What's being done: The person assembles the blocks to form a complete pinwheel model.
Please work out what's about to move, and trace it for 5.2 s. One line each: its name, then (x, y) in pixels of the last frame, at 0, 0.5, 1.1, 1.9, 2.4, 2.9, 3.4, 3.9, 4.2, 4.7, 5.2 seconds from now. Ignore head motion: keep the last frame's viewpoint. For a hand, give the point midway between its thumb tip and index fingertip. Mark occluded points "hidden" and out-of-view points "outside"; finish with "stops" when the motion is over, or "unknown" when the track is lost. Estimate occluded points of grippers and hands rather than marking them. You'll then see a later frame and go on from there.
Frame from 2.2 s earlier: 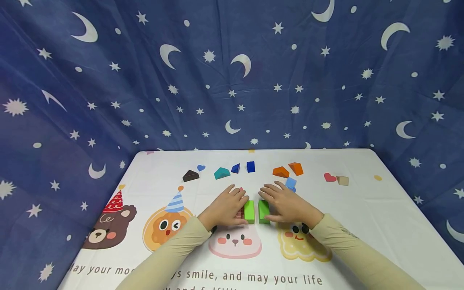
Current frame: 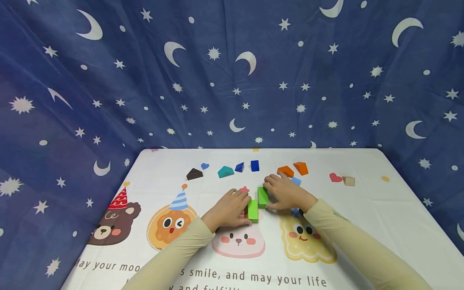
left hand: (250, 212) (250, 211) (254, 213) (254, 213) (254, 212) (254, 212) (255, 215) (255, 213) (256, 213) (260, 210) (260, 211)
right hand: (264, 196) (264, 193) (262, 194) (261, 194) (260, 194) (260, 194) (261, 197) (260, 196) (261, 195) (290, 179) (295, 184)

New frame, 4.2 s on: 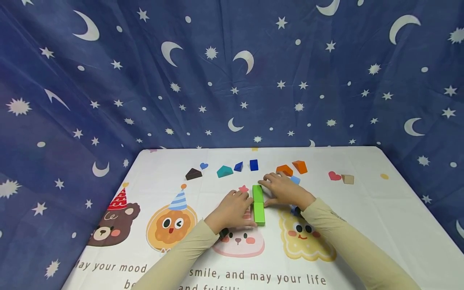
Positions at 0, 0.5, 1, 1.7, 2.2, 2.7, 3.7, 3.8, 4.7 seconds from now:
light blue triangular block: (295, 180) (295, 180) (294, 181) (295, 183) (300, 185) (300, 184) (269, 181) (266, 182) (256, 183)
right hand: (260, 194) (289, 178) (294, 183) (296, 181) (301, 184) (303, 182) (271, 181) (269, 181) (258, 181)

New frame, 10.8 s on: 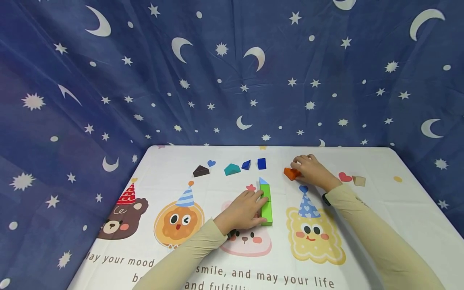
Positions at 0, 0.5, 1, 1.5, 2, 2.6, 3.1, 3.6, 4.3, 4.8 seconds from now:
orange angular block: (291, 173) (291, 173) (278, 176) (271, 179) stops
right hand: (293, 174) (290, 175) (279, 177) (272, 180) (269, 183) (266, 182) (265, 182) (263, 183) (266, 182) (268, 183)

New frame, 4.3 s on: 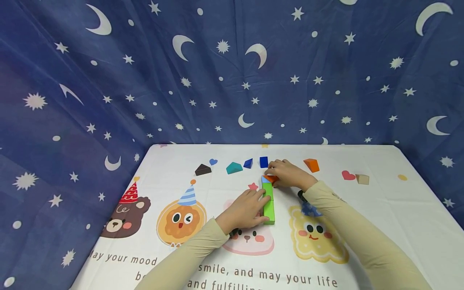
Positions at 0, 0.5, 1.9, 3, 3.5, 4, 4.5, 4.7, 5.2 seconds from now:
small beige wooden block: (363, 180) (363, 180) (360, 178) (360, 179) (354, 179) (351, 182) (342, 181) (336, 180) (316, 178)
right hand: (268, 181) (270, 182) (355, 175) (359, 180) (355, 182) (352, 182) (342, 180) (337, 181) (317, 181)

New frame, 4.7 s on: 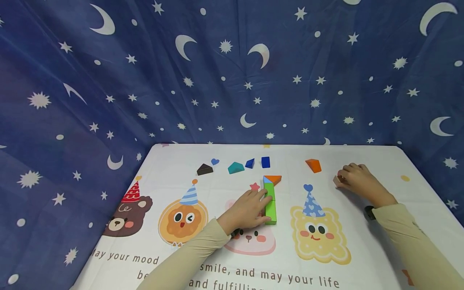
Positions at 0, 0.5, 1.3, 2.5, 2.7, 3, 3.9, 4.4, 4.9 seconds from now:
small beige wooden block: (338, 180) (318, 179) (290, 171) (274, 172) (272, 171) stops
right hand: (339, 182) (319, 181) (289, 171) (278, 171) (273, 171) (269, 172) stops

